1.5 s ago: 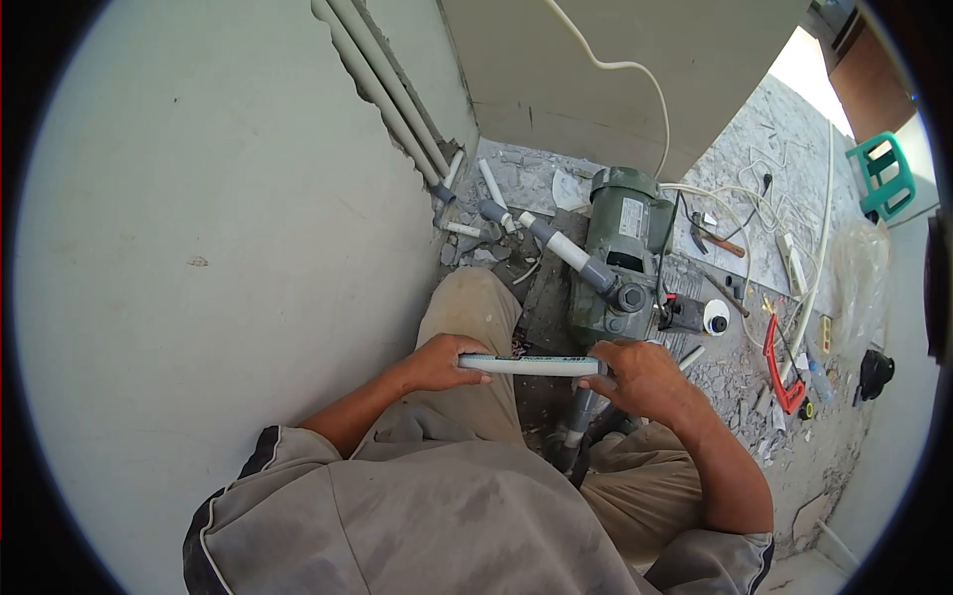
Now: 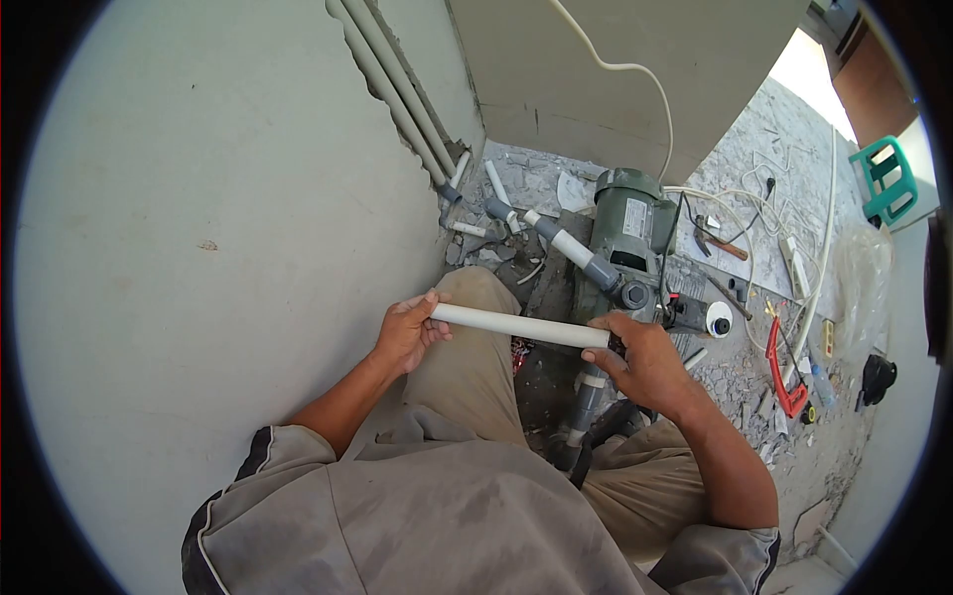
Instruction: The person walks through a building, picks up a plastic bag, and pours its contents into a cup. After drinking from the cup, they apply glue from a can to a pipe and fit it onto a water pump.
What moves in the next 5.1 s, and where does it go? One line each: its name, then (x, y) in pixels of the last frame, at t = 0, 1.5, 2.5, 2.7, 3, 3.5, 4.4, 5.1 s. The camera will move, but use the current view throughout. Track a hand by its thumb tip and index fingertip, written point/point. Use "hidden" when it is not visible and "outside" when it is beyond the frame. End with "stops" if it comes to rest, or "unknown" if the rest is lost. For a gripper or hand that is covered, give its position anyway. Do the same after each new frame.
short white PVC pipe with blue print: (521, 326) (526, 315) (527, 317) (529, 320) (530, 320) (537, 319) (535, 327) (538, 339)
left hand: (432, 294)/(449, 300) (435, 289)/(448, 293) (437, 294)/(451, 298) (439, 295)/(452, 301) (442, 295)/(454, 300) (452, 301)/(463, 303) (454, 314)/(463, 313) (451, 303)/(465, 312)
right hand: (587, 347)/(601, 333) (595, 329)/(604, 312) (596, 327)/(605, 312) (599, 330)/(614, 323) (598, 330)/(608, 308) (605, 329)/(614, 309) (601, 337)/(611, 317) (600, 371)/(619, 356)

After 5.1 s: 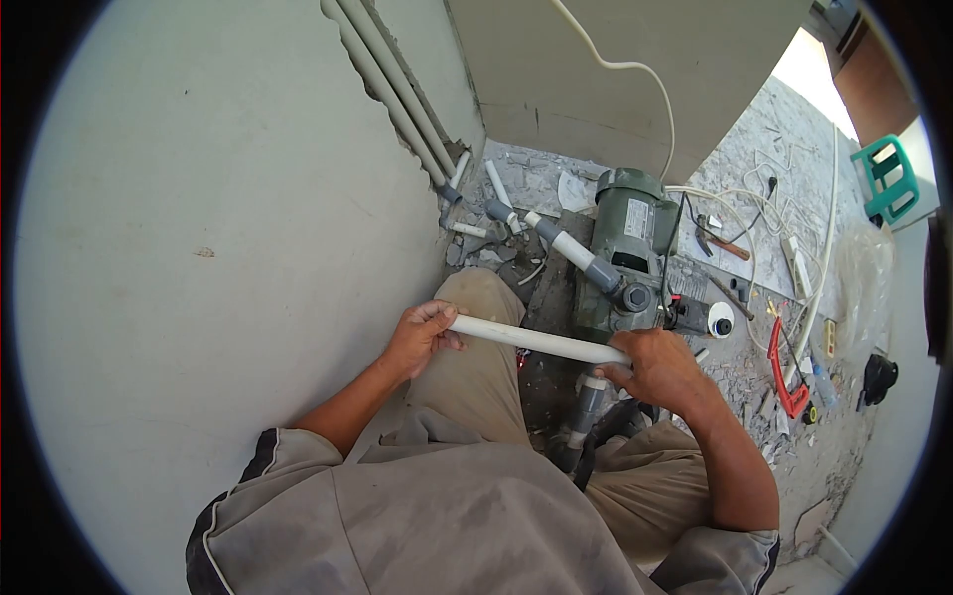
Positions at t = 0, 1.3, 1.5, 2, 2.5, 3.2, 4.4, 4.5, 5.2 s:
short white PVC pipe with blue print: (539, 342) (757, 291) (794, 363) (712, 410) (715, 404) stops
long white PVC pipe: (387, 95) (387, 95) (387, 95) (387, 95) (387, 95) (387, 95) (350, 62) (351, 56) (359, 10)
gray PVC elbow fitting: (451, 195) (451, 195) (451, 195) (451, 195) (451, 195) (451, 195) (451, 195) (458, 190) (458, 164)
left hand: (451, 306)/(465, 315) (480, 303)/(484, 312) (489, 312)/(493, 320) (480, 311)/(481, 313) (493, 310)/(491, 311) (462, 227)/(466, 216) (434, 160)/(431, 159) (437, 160)/(434, 161) (414, 102)/(415, 101)
right hand: (601, 375)/(620, 360) (775, 359)/(778, 357) (762, 409)/(757, 421) (690, 438)/(689, 448) (706, 406)/(709, 396) (758, 344)/(764, 333) (725, 395)/(741, 360) (727, 393)/(742, 359) (680, 339)/(687, 297)

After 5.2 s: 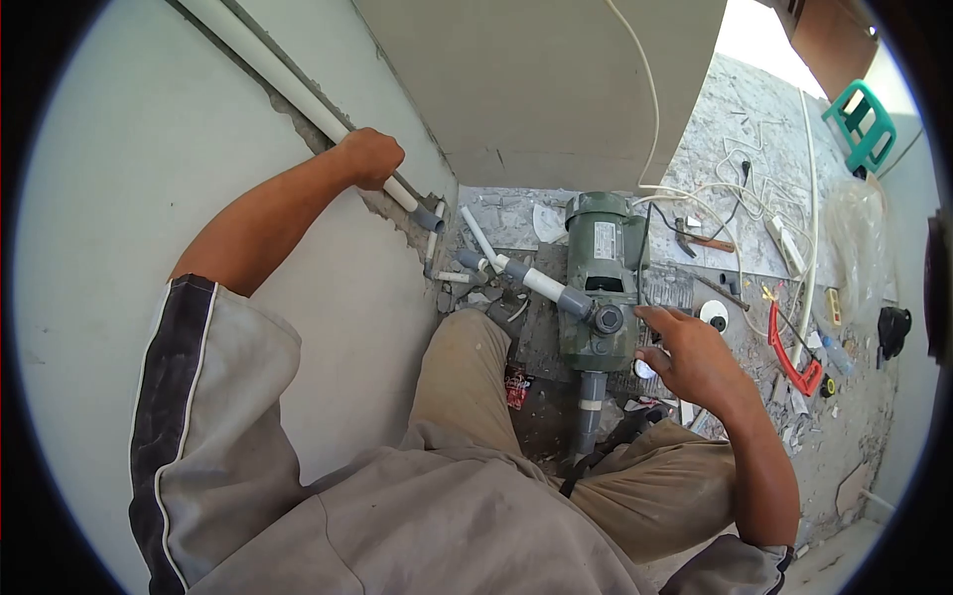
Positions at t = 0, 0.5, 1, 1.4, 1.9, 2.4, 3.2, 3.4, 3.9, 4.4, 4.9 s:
long white PVC pipe: (305, 101) (300, 115) (305, 120) (317, 142) (314, 145) (318, 138) (321, 139) (317, 135) (333, 165) (336, 167) (325, 173)
gray PVC elbow fitting: (427, 220) (439, 247) (465, 267) (464, 277) (463, 279) (459, 273) (455, 283) (470, 297) (858, 256) (734, 403) (705, 381)
left hand: (373, 173)/(375, 172) (361, 193)/(366, 189) (377, 179)/(361, 172) (413, 172)/(400, 218) (412, 186)/(394, 223) (412, 176)/(393, 214) (408, 174)/(393, 209) (405, 170)/(387, 205) (390, 167)/(379, 200) (379, 158)/(368, 187) (361, 153)/(352, 182)
right hand: (645, 354)/(646, 312) (428, 275)/(444, 231) (460, 280)/(466, 264) (445, 292)/(463, 271) (454, 294)/(461, 282) (452, 292)/(467, 261) (450, 311)/(464, 289) (453, 315)/(466, 296) (828, 251)/(830, 244) (723, 406)/(730, 401) (703, 388)/(711, 380)

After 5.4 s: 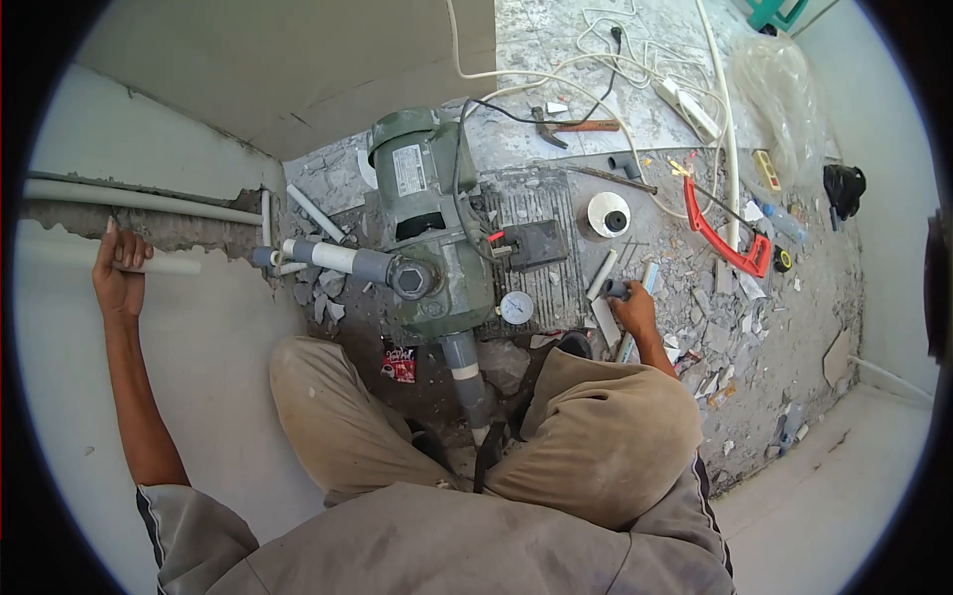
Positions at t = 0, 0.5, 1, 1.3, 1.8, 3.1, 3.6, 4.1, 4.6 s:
short white PVC pipe with blue print: (645, 297) (659, 302) (259, 154) (239, 193) (258, 231) (251, 233) (254, 86) (664, 329) (633, 343)
long white PVC pipe: (97, 256) (82, 257) (94, 247) (98, 240) (104, 240) (105, 238) (107, 241) (90, 246) (96, 249)
left hand: (106, 229)/(111, 259) (108, 225)/(113, 259) (111, 217)/(114, 252) (115, 215)/(117, 247) stops
right hand: (613, 296)/(623, 285) (642, 321)/(661, 309) (273, 199)/(288, 179) (246, 224)/(256, 215) (250, 247)/(267, 239) (249, 246)/(267, 245) (260, 150)/(270, 123) (636, 384)/(639, 382) (607, 409)/(605, 408)

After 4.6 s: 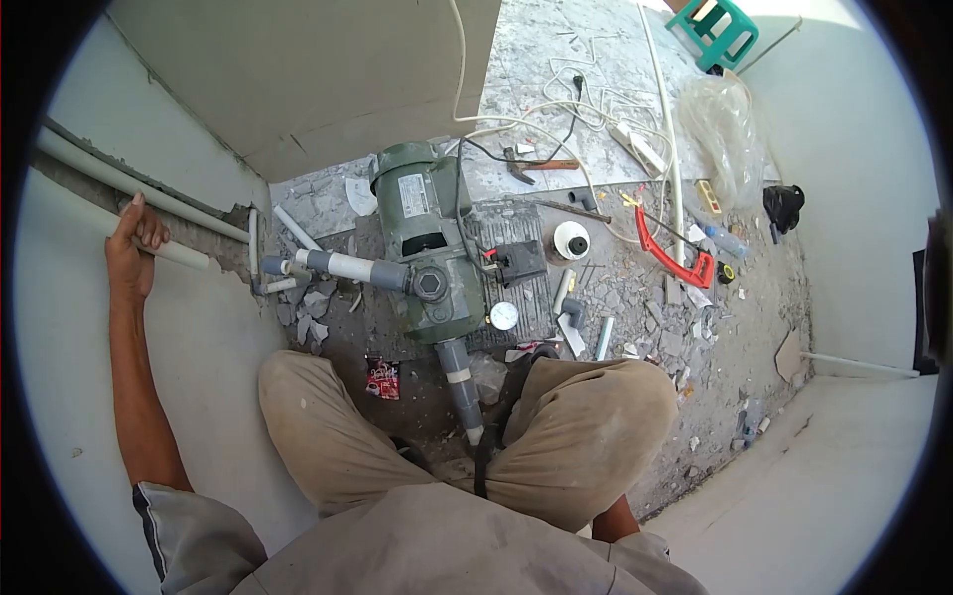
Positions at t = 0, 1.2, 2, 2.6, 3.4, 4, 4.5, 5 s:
long white PVC pipe: (107, 225) (107, 226) (108, 226) (105, 227) (99, 219) (136, 221) (147, 206) (166, 201)
orange glue can with black cap: (570, 241) (563, 246) (563, 248) (564, 245) (563, 247) (603, 258) (625, 246) (622, 248)
left hand: (137, 194)/(135, 226) (136, 197)/(136, 225) (135, 195)/(135, 226) (135, 195)/(136, 225) (142, 186)/(141, 225) (183, 208)/(185, 234) (207, 211)/(210, 222) (230, 212)/(233, 219)
right hand: (583, 408)/(579, 408) (568, 254)/(576, 244) (561, 250)/(574, 247) (567, 238)/(582, 245) (565, 237)/(581, 240) (626, 242)/(639, 250) (660, 225)/(670, 238) (667, 218)/(677, 234)

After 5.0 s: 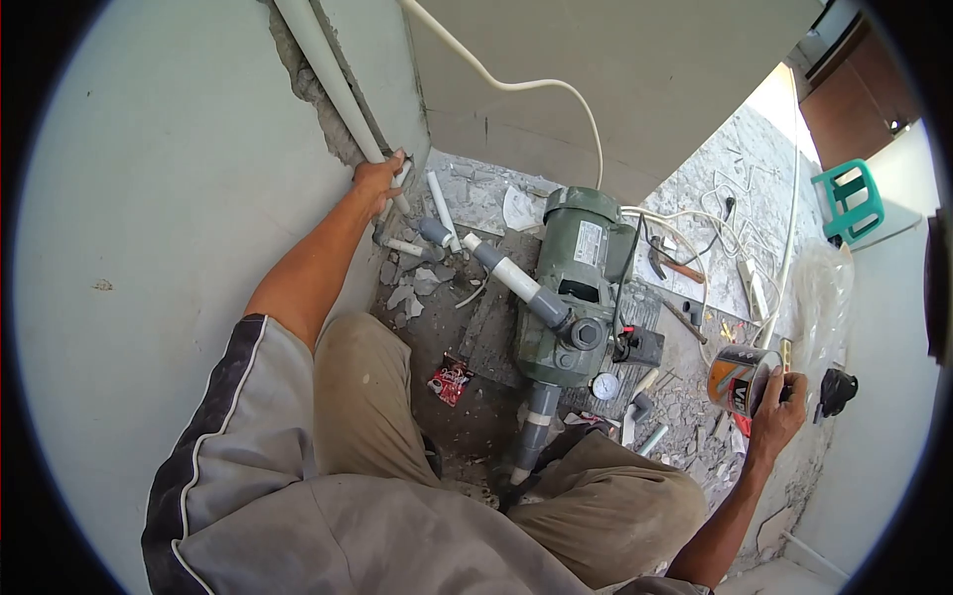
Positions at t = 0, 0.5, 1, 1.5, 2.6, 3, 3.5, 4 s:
orange glue can with black cap: (743, 379) (714, 386) (584, 345) (579, 346) (566, 359) (628, 341) (661, 336) (658, 336)
left hand: (403, 153)/(399, 161) (402, 156)/(392, 168) (524, 366)/(542, 261) (523, 296)/(593, 312) (539, 297)/(589, 330) (596, 277)/(649, 316) (638, 278)/(683, 316) (639, 284)/(681, 317)
right hand: (782, 371)/(781, 386) (762, 367)/(765, 380) (647, 305)/(662, 325) (637, 341)/(653, 360) (603, 425)/(607, 386) (671, 399)/(687, 356) (707, 371)/(730, 350) (712, 397)/(737, 327)

